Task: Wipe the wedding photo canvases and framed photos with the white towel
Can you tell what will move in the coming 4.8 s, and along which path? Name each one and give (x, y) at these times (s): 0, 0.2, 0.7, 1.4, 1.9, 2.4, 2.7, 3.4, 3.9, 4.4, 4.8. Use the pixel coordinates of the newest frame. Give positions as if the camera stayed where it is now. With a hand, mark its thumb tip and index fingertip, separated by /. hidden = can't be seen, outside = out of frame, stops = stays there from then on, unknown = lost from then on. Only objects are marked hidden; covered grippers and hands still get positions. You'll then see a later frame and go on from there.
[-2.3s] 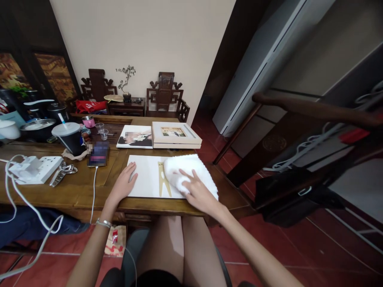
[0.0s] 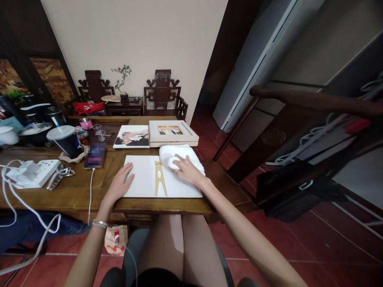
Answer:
white towel: (180, 158) (190, 180) (181, 159) (187, 173) (188, 179) (181, 161) (172, 181) (164, 169) (158, 163) (159, 196) (158, 161)
right hand: (176, 170)/(172, 169) (193, 202)/(184, 203) (177, 171)/(172, 169) (189, 189)/(179, 189) (189, 200)/(181, 202) (177, 175)/(172, 175) (171, 204)/(163, 204) (155, 187)/(149, 181) (156, 183)/(148, 180) (151, 221)/(146, 218) (147, 174)/(143, 169)

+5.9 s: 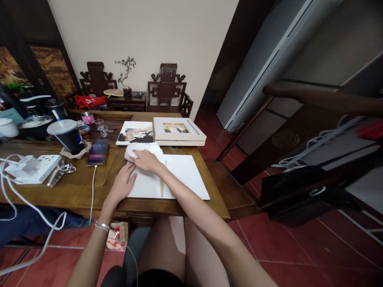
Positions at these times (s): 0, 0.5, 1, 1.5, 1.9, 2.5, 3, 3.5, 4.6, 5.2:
white towel: (144, 154) (191, 166) (191, 167) (195, 176) (192, 170) (197, 184) (189, 161) (202, 196) (197, 184) (192, 174)
right hand: (134, 157)/(134, 158) (187, 181)/(182, 183) (183, 179)/(184, 183) (192, 192)/(188, 196) (193, 181)/(192, 186) (196, 204)/(188, 207) (179, 171)/(182, 175) (206, 224)/(196, 227) (206, 210)/(189, 210) (199, 195)/(184, 195)

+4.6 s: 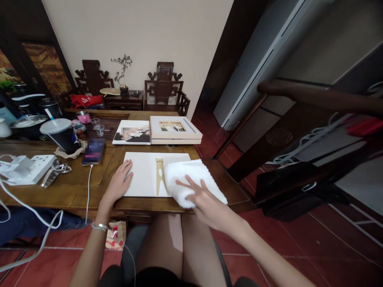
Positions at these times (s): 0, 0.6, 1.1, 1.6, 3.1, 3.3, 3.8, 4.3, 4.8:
white towel: (192, 182) (188, 172) (182, 161) (169, 197) (158, 192) (159, 171) (141, 181) (152, 153) (170, 153)
left hand: (132, 173)/(134, 163) (132, 172)/(133, 163) (132, 173)/(134, 163) (132, 173)/(134, 163) (130, 172)/(134, 163) (131, 172)/(134, 163) (111, 161)/(118, 153) (133, 171)/(134, 164) (133, 172)/(134, 164)
right hand: (201, 207)/(184, 207) (194, 193)/(180, 193) (182, 178)/(170, 176) (179, 223)/(162, 227) (154, 218)/(146, 216) (161, 188)/(150, 186) (141, 204)/(131, 205) (146, 164)/(138, 162) (167, 159)/(160, 160)

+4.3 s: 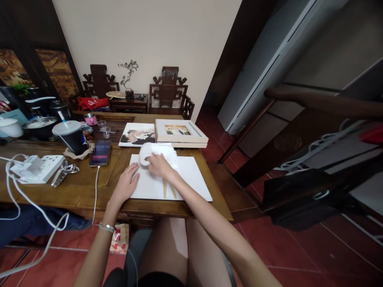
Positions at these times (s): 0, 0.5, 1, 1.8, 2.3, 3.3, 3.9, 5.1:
white towel: (159, 155) (177, 156) (204, 191) (203, 190) (186, 157) (188, 158) (202, 187) (171, 163)
right hand: (153, 166)/(144, 164) (174, 162)/(167, 163) (215, 216)/(198, 217) (207, 214)/(196, 216) (180, 167)/(176, 166) (183, 169)/(177, 170) (203, 194)/(199, 199) (158, 179)/(155, 172)

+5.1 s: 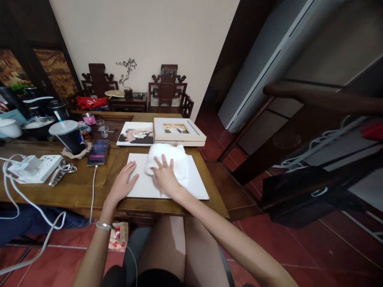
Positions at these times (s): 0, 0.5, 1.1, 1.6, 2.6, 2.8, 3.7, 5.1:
white towel: (168, 162) (165, 173) (166, 198) (152, 165) (159, 153) (185, 155) (183, 158) (196, 182)
left hand: (138, 174)/(138, 164) (138, 174)/(138, 165) (136, 173)/(139, 165) (129, 166)/(132, 160) (136, 173)/(139, 166) stops
right hand: (155, 177)/(151, 171) (171, 190)/(160, 190) (162, 225)/(151, 221) (141, 180)/(138, 175) (150, 156)/(149, 158) (175, 157)/(173, 160) (177, 164)/(175, 168) (199, 200)/(192, 203)

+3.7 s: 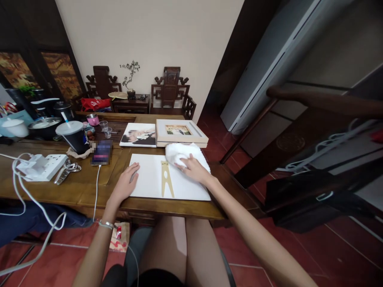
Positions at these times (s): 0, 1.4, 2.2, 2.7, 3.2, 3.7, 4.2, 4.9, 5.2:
white towel: (186, 159) (198, 183) (205, 197) (190, 163) (195, 173) (194, 174) (188, 165) (182, 180) (171, 160)
right hand: (179, 165)/(178, 169) (202, 201)/(194, 204) (219, 217)/(203, 220) (200, 180)/(182, 179) (208, 190)/(188, 190) (205, 195)/(185, 192) (198, 182)/(181, 179) (193, 200)/(172, 197) (170, 174)/(157, 170)

